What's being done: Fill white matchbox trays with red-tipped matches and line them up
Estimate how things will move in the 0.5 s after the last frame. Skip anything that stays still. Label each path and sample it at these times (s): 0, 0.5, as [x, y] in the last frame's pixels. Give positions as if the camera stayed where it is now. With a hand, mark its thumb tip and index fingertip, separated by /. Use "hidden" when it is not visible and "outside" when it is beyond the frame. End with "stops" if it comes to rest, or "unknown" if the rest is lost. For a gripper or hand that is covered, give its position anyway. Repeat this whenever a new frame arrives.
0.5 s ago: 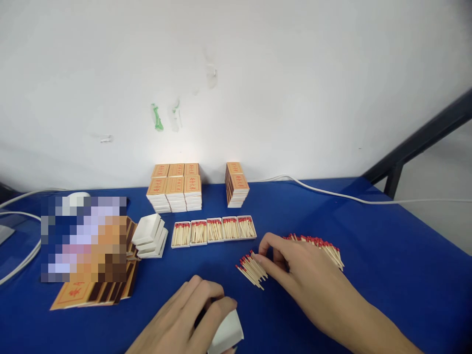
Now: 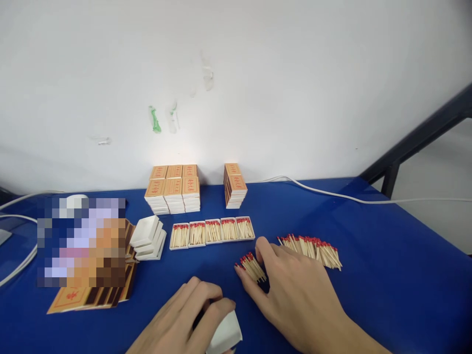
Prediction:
right hand: [243, 261]/[259, 266] [250, 253]/[264, 263]

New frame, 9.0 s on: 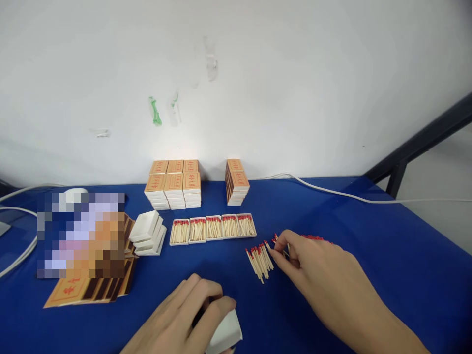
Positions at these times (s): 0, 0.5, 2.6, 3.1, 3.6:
right hand: [277, 251]/[282, 260] [281, 244]/[287, 253] [284, 242]/[291, 251] [276, 245]/[283, 256] [291, 241]/[300, 253]

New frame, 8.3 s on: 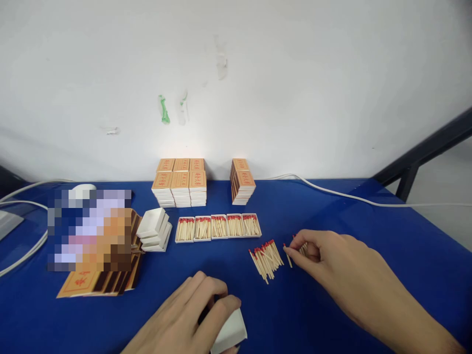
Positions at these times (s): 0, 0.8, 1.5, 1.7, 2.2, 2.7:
red-tipped match: hidden [301, 245] [286, 251] [281, 254] stops
red-tipped match: hidden hidden hidden hidden [303, 250] [290, 248]
right hand: [289, 248]/[295, 259] [304, 241]/[308, 251] [290, 247]/[294, 260] [282, 246]/[284, 254] [307, 242]/[313, 253] [295, 246]/[298, 256]

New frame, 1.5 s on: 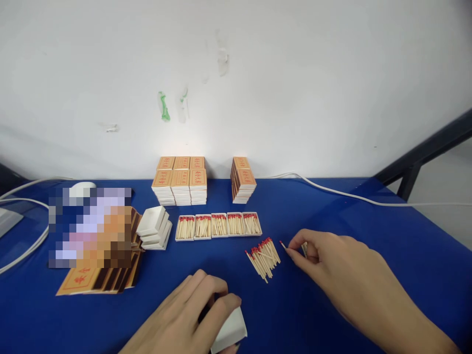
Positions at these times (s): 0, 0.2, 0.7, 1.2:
red-tipped match: hidden hidden [303, 249] [290, 246]
right hand: [290, 246]/[294, 258] [283, 244]/[284, 253] [307, 241]/[313, 252] [296, 245]/[298, 255]

